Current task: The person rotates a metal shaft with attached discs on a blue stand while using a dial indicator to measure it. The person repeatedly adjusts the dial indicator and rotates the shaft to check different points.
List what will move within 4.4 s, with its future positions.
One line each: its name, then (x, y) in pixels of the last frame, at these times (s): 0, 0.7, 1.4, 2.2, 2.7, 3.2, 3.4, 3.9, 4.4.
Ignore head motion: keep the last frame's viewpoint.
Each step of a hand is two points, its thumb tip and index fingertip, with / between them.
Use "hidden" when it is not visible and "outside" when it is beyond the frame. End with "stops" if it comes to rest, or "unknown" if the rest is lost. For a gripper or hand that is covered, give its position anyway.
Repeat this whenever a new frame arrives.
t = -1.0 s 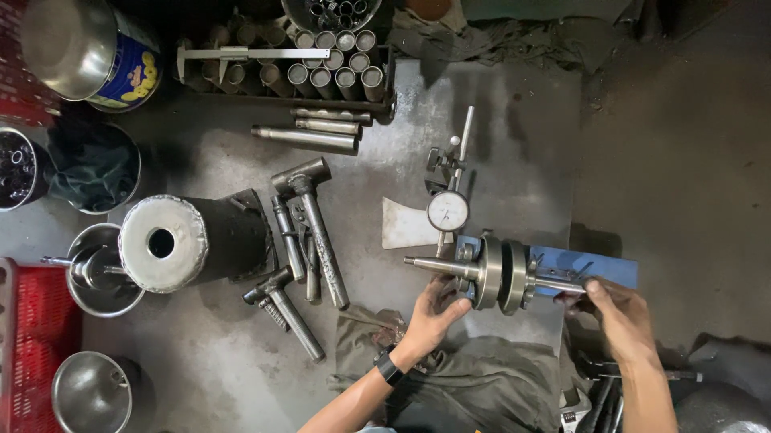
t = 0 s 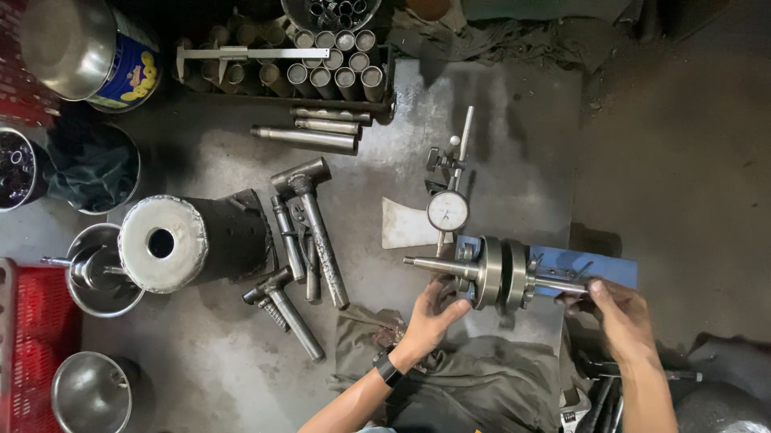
left hand: (464, 304)/(459, 272) (462, 308)/(457, 278) (458, 311)/(453, 280) (459, 312)/(453, 280) (454, 310)/(449, 280) (452, 308)/(447, 278) (454, 309)/(448, 279) (455, 309)/(451, 281) (430, 285)/(434, 268)
right hand: (588, 284)/(578, 283) (577, 295)/(576, 278) (585, 288)/(579, 287) (586, 285)/(576, 292) (570, 290)/(569, 270) (570, 289)/(567, 282) (567, 297)/(571, 277) (580, 283)/(573, 286) (579, 290)/(573, 270)

